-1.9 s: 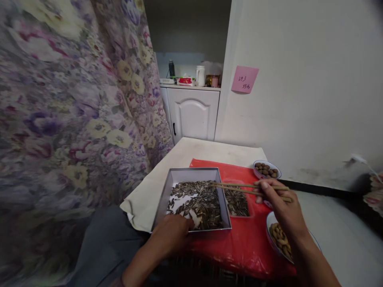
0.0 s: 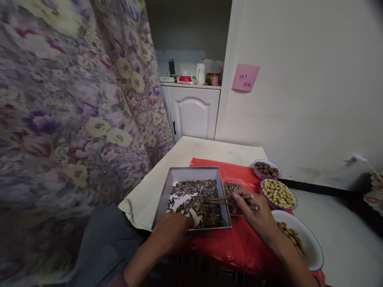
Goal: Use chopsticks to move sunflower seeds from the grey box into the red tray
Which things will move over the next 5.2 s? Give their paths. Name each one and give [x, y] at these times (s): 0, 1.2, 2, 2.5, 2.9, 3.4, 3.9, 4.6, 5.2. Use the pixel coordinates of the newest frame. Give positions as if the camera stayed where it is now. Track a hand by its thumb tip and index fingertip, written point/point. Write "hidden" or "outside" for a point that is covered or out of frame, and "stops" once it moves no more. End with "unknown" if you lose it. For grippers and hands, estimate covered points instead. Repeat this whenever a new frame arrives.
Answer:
pair of wooden chopsticks: [229, 201] [229, 202] [224, 205] [224, 204] [216, 205] [222, 204] [219, 207] [219, 208] [277, 193]
right hand: [234, 195]/[232, 203] [227, 196]/[226, 205] [225, 202]/[220, 206] [226, 199]/[223, 207] [219, 201]/[217, 209] [223, 198]/[220, 205] [221, 201]/[219, 209] [221, 202]/[219, 210] [287, 189]/[280, 188]

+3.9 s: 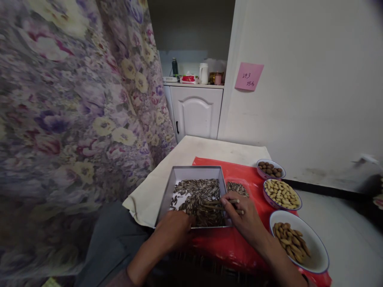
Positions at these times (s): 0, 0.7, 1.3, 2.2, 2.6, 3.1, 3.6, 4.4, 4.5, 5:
pair of wooden chopsticks: [221, 206] [222, 206] [281, 192] [229, 197] [262, 190] [274, 190] [227, 199] [257, 190] [273, 190] [240, 198]
right hand: [224, 200]/[222, 207] [224, 200]/[222, 209] [291, 188]/[284, 188] [233, 193]/[230, 198] [271, 185]/[265, 185] [282, 186]/[275, 185] [229, 196]/[224, 197] [265, 188]/[259, 187] [283, 187]/[276, 185] [245, 194]/[238, 194]

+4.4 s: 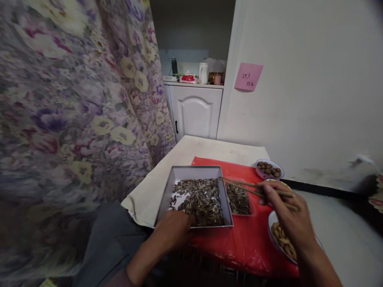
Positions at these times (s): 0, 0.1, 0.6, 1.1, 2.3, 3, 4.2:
pair of wooden chopsticks: [256, 190] [272, 189] [240, 198] [221, 200] [220, 202] [215, 201] [225, 212]
right hand: [265, 187]/[258, 187] [282, 187]/[274, 185] [244, 194]/[237, 194] [225, 197]/[221, 201] [226, 201]/[218, 201] [219, 200]/[213, 202] [231, 199]/[227, 211]

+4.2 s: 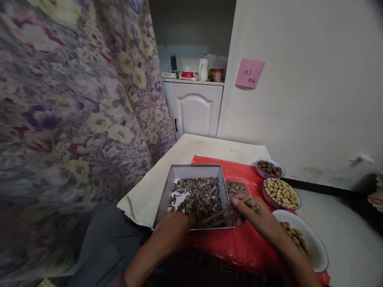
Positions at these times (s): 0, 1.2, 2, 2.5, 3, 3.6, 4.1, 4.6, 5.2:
pair of wooden chopsticks: [226, 212] [221, 202] [224, 196] [223, 195] [266, 189] [231, 191] [219, 189] [218, 190] [222, 190]
right hand: [232, 199]/[228, 211] [226, 199]/[221, 204] [228, 192]/[223, 196] [226, 192]/[223, 196] [275, 187]/[271, 188] [235, 190]/[228, 190] [220, 189]/[215, 191] [219, 190]/[214, 192] [223, 189]/[218, 190]

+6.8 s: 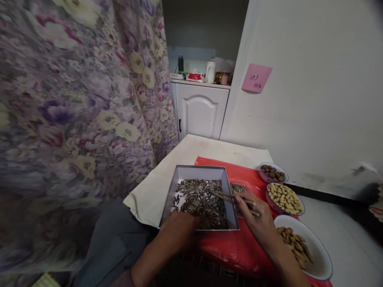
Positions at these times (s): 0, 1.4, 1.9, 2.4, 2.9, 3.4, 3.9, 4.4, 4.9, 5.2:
pair of wooden chopsticks: [233, 200] [229, 200] [272, 195] [276, 196] [226, 205] [227, 203] [282, 198] [229, 201] [227, 203] [234, 202]
right hand: [238, 199]/[232, 200] [233, 198]/[228, 200] [278, 196]/[273, 193] [282, 197]/[275, 193] [226, 204]/[221, 204] [227, 200]/[223, 203] [288, 197]/[282, 193] [232, 200]/[226, 201] [230, 203]/[226, 206] [239, 203]/[234, 203]

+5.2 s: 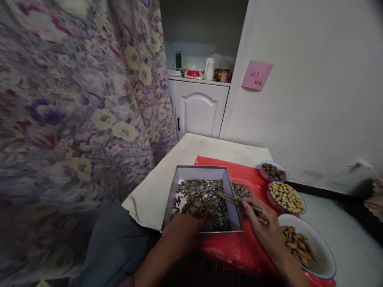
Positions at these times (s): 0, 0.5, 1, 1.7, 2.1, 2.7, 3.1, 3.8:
pair of wooden chopsticks: [238, 203] [226, 205] [245, 207] [237, 202] [201, 186] [245, 213] [235, 206] [244, 209]
grey square box of sunflower seeds: [202, 200] [200, 201] [200, 200] [198, 203] stops
left hand: [197, 238]/[198, 234] [198, 236]/[200, 232] [196, 238]/[197, 234] [183, 170]/[186, 172] [183, 175]/[187, 176] [182, 176]/[185, 179] stops
right hand: [243, 204]/[237, 203] [228, 201]/[224, 204] [254, 209]/[250, 207] [241, 202]/[237, 198] [207, 184]/[205, 185] [250, 209]/[248, 211] [238, 204]/[238, 204] [256, 208]/[253, 207]

